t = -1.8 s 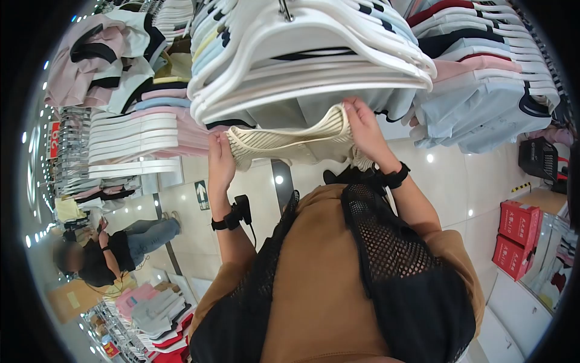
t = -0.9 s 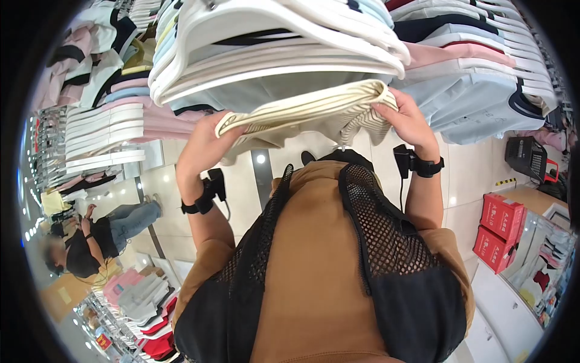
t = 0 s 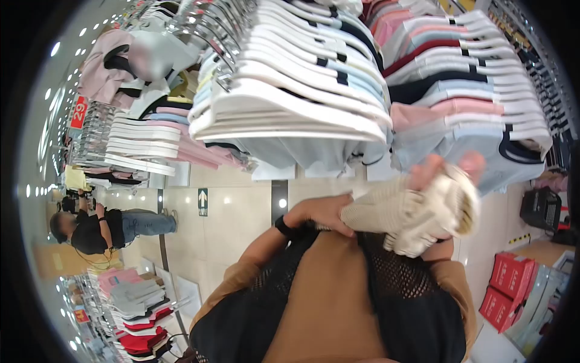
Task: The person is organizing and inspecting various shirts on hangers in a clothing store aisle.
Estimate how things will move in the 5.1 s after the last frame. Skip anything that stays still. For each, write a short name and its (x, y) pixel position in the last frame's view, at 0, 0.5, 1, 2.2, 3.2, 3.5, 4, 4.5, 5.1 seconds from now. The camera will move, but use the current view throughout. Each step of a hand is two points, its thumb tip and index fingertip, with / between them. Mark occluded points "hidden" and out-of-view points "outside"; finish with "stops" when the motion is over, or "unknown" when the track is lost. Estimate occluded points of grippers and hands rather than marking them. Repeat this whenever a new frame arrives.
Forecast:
cream striped shirt: (415, 211) (317, 197) outside hidden hidden hidden hidden hidden hidden
left hand: (349, 235)/(366, 209) (223, 258)/(232, 246) unknown
right hand: (438, 205)/(427, 161) (423, 184)/(413, 143) unknown

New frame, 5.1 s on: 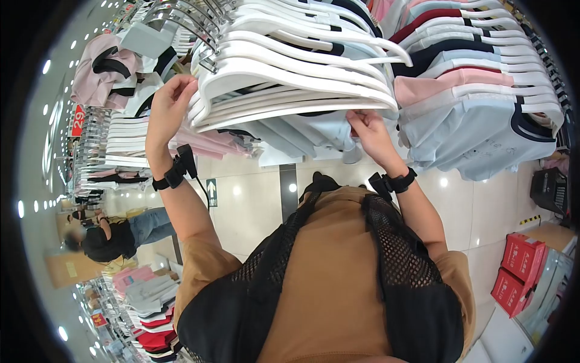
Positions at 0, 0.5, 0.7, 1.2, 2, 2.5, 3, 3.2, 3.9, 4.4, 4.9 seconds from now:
light blue "hello!" T-shirt with navy collar: (304, 132) (288, 143) (302, 154) (331, 180) (362, 157) (400, 159) (453, 197) (439, 191) outside hidden outside
left hand: (195, 82)/(197, 81) (212, 134)/(215, 134) (243, 133)/(244, 133) (261, 178)/(260, 172) (253, 134)/(282, 108) (376, 246)/(399, 202) (366, 225)/(392, 198) (330, 206)/(339, 168) (90, 118)/(68, 105) unknown
right hand: (349, 112)/(344, 108) (332, 120)/(329, 122) (344, 146)/(344, 133) (405, 177)/(397, 168) (438, 151)/(420, 134) (397, 185)/(387, 170) (503, 210)/(502, 184) (514, 227)/(519, 200) unknown

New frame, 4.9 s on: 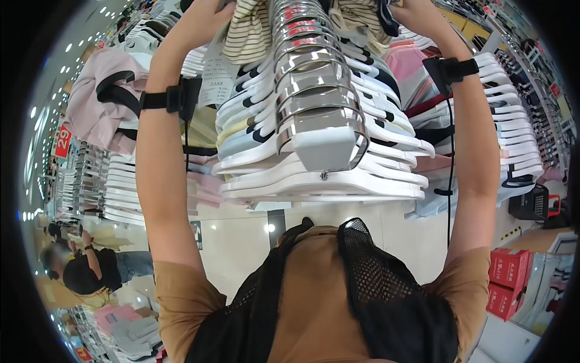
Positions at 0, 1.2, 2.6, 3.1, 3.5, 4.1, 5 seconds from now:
light blue "hello!" T-shirt with navy collar: (388, 16) hidden (207, 37) stops
light blue T-shirt with navy collar: (325, 193) (325, 193) (399, 140) (392, 139) (390, 143) (381, 145) (361, 209)
left hand: outside (229, 156)/(230, 127) (248, 145)/(247, 134) (250, 134)/(247, 127) (247, 121)/(238, 113) (235, 129)/(234, 120) (239, 134)/(242, 125)
right hand: (395, 3)/outside (437, 157)/(433, 129) (410, 146)/(403, 133) (401, 146)/(398, 136) (398, 152)/(398, 134) (398, 152)/(398, 139) (387, 174)/(389, 164)

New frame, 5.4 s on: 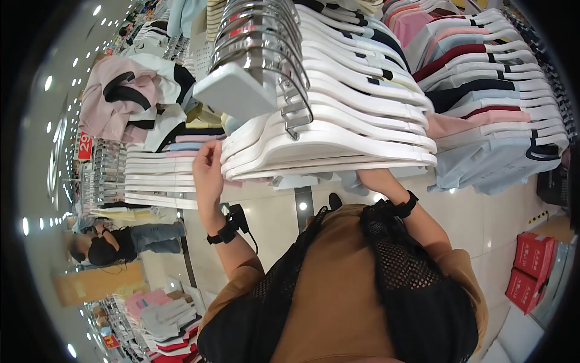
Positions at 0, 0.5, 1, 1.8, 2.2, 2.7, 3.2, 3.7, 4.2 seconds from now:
light blue T-shirt with navy collar: (349, 181) (328, 178) (380, 188) (454, 218) (460, 220) (319, 190) (339, 223) hidden outside
left hand: (218, 141)/(221, 139) (282, 176)/(283, 176) (335, 197)/(329, 186) (397, 239)/(415, 194) (383, 257)/(397, 228) (426, 295)/(455, 286) (232, 319)/(194, 296) unknown
right hand: (354, 160)/(347, 146) (357, 165)/(355, 165) (419, 159)/(413, 154) (434, 241)/(440, 218) (516, 220)/(523, 221) (423, 275)/(425, 232) (453, 264)/(454, 217) unknown

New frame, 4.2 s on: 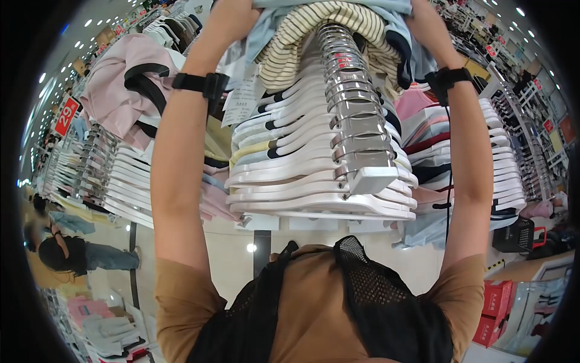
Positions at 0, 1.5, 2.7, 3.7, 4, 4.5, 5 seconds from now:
light blue T-shirt with navy collar: (335, 3) hidden (280, 75) stops
light blue football-print T-shirt with navy collar: (347, 227) (347, 227) (396, 171) (402, 182) (343, 228) (328, 229) (319, 228)
left hand: outside (273, 106)/(292, 77) (252, 162)/(249, 154) (258, 151)/(254, 150) (244, 141)/(247, 131) (261, 147)/(258, 141) (217, 164)/(219, 163)
right hand: (404, 12)/outside (416, 187)/(411, 173) (415, 181)/(411, 173) (407, 183)/(402, 182) (374, 201)/(378, 188) (363, 202)/(369, 189) (342, 210)/(338, 200)

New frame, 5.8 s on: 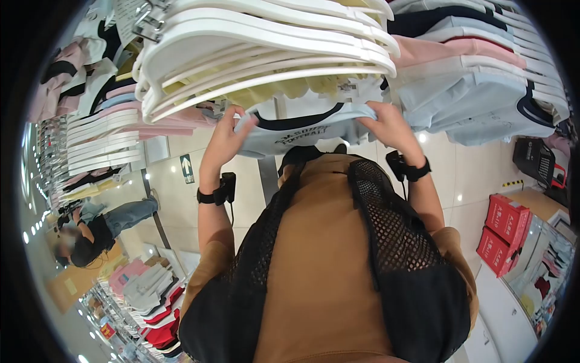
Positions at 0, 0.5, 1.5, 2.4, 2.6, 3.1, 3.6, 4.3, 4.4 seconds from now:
light blue football-print T-shirt with navy collar: (304, 132) (344, 140) (436, 124) (400, 165) (331, 131) hidden hidden hidden hidden
left hand: (249, 116)/(241, 112) (239, 132)/(265, 105) (447, 227)/(457, 188) (244, 246)/(249, 221) (169, 281)/(146, 285) unknown
right hand: (360, 121)/(360, 108) (462, 120)/(432, 95) (412, 198)/(451, 103) (539, 224)/(545, 196) (536, 208)/(552, 191) unknown

